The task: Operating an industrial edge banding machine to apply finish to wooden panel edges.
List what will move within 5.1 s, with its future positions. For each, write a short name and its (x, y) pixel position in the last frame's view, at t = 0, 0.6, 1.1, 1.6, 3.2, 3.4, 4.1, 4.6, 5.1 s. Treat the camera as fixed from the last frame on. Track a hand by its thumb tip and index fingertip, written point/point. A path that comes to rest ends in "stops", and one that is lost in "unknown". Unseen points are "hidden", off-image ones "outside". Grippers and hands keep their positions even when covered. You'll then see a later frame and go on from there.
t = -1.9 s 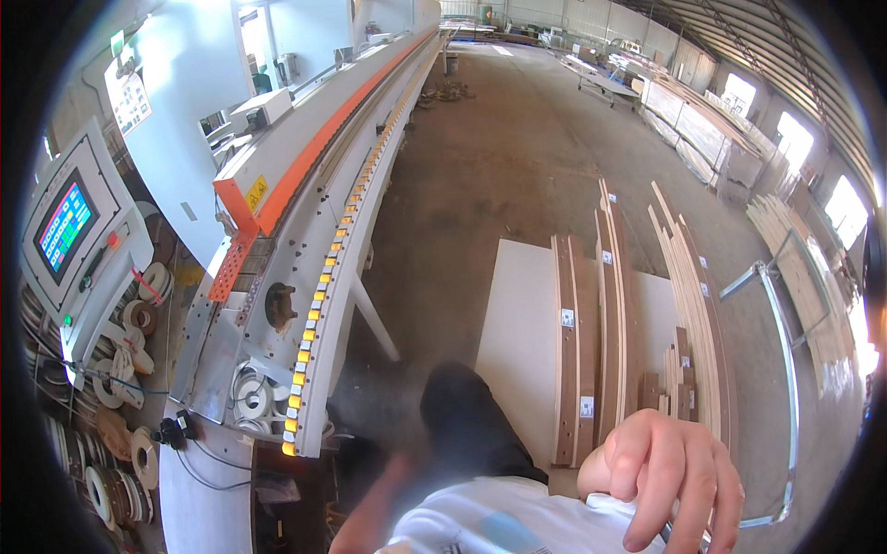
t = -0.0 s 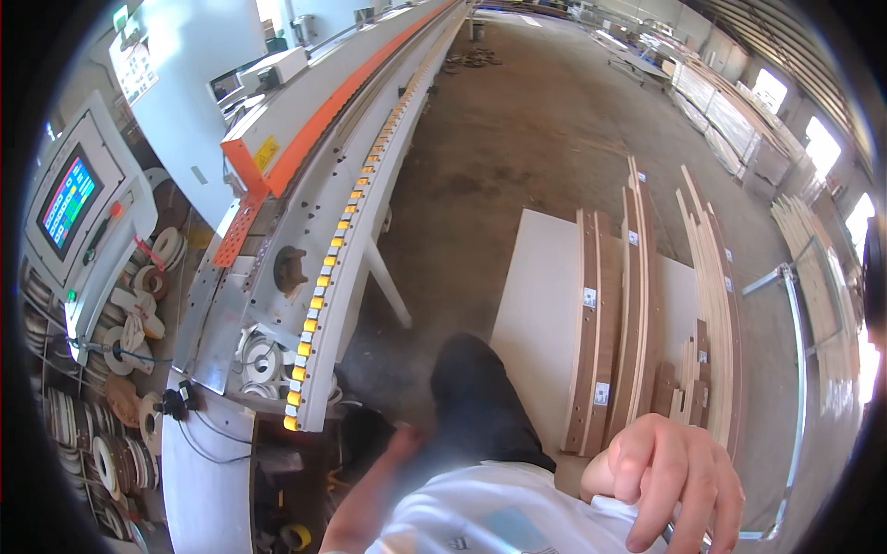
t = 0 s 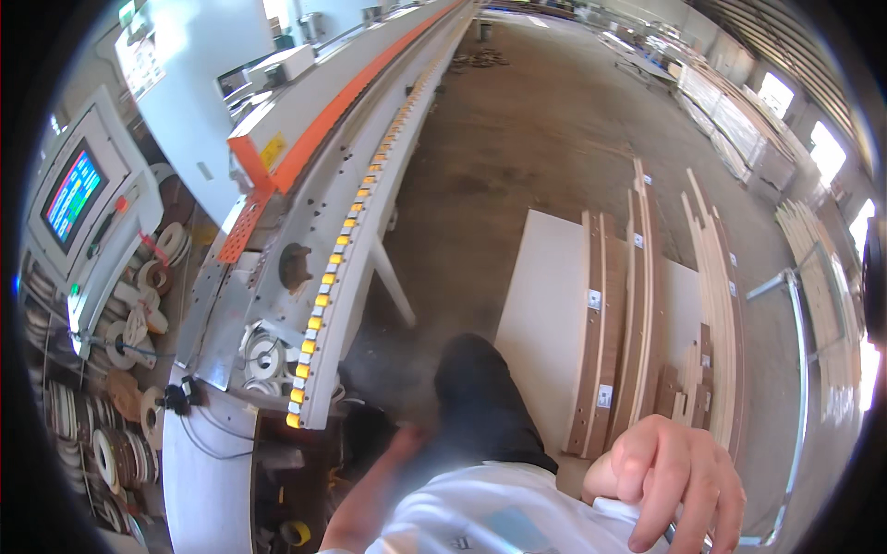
dark smartphone: (672, 535) (659, 517) (653, 525) (670, 544) (692, 497) (676, 508) (656, 523) stops
right hand: outside (660, 546)/outside outside outside (704, 529)/(727, 536) (686, 539)/(708, 552) (666, 551)/outside stops

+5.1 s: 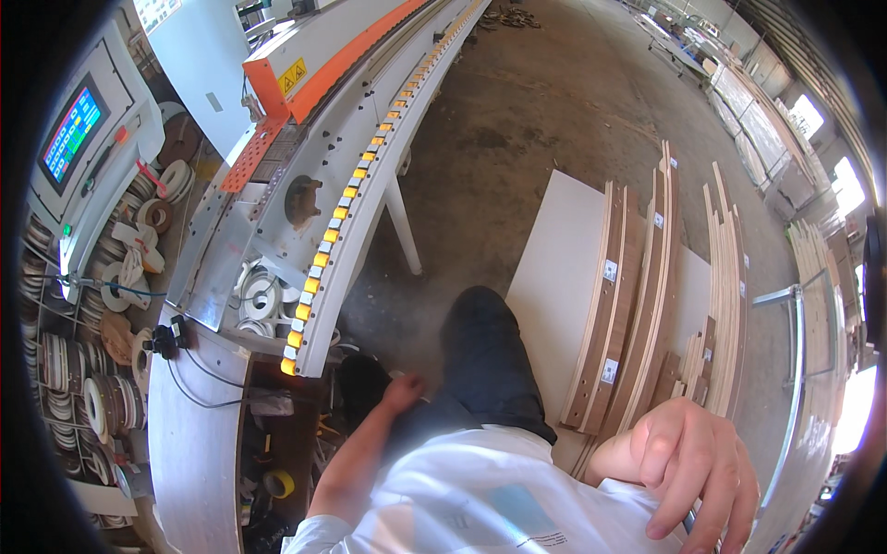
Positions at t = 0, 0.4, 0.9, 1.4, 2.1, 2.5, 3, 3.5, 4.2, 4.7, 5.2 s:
dark smartphone: (694, 515) (699, 508) (700, 510) (690, 506) (693, 506) (702, 522) (710, 519) (715, 517) (719, 515) (723, 536) outside
right hand: (701, 544)/outside (724, 520)/(720, 543) (718, 528)/(728, 539) (688, 528)/(721, 549) (676, 552)/(713, 536) (700, 539)/outside (710, 539)/(730, 545) (719, 528)/(732, 551) (730, 526)/(739, 548) outside unknown

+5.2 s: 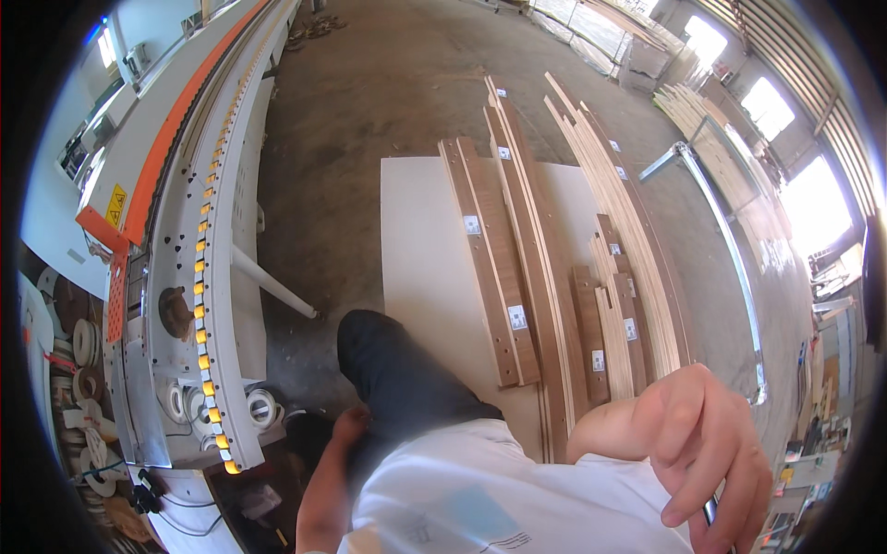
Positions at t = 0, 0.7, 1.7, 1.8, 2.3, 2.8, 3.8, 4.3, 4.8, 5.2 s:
dark smartphone: (711, 515) (721, 510) (702, 454) (694, 458) (681, 473) (691, 471) (679, 458) (676, 460) (681, 468) (683, 482)
right hand: (717, 535)/outside (728, 534)/(736, 553) (693, 486)/(718, 471) (690, 498)/(717, 481) (672, 529)/(713, 511) (682, 509)/(728, 524) (693, 486)/(713, 511) (687, 491)/(707, 515) (700, 490)/(713, 514) (696, 502)/(717, 526)

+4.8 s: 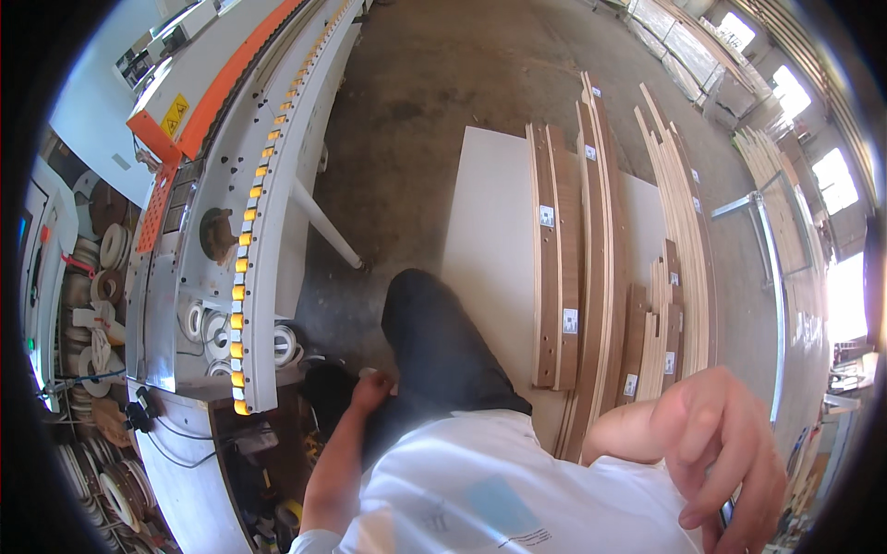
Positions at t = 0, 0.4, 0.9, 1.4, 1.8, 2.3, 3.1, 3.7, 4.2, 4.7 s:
dark smartphone: (726, 515) (726, 528) (721, 544) (718, 515) (715, 497) (727, 491) (702, 508) (721, 495) (731, 473) (728, 480)
right hand: (732, 538)/outside (729, 547)/outside outside (718, 536)/outside (714, 526)/(740, 543) (702, 512)/(726, 502) (688, 533)/(713, 528) (707, 503)/(719, 475) (716, 508)/(738, 495) (722, 513)/(747, 516)

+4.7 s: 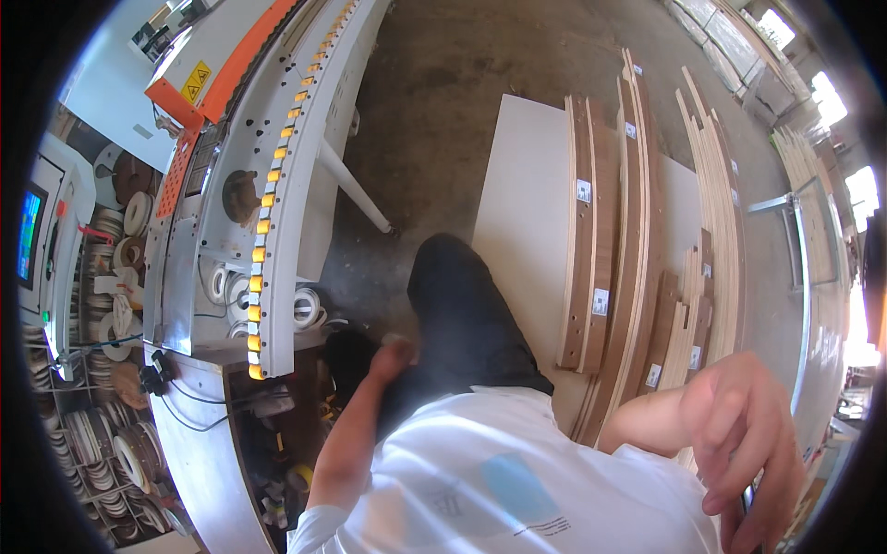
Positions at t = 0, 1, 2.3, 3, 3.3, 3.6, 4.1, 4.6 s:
dark smartphone: (748, 501) (740, 550) hidden (765, 542) (753, 535) outside outside outside
left hand: (411, 348)/(408, 346) (411, 345)/(407, 341) outside/(628, 553) (627, 477)/(614, 458) (621, 494)/(617, 496) (618, 452)/(626, 433) (608, 473)/(632, 435) (599, 478)/(636, 449)

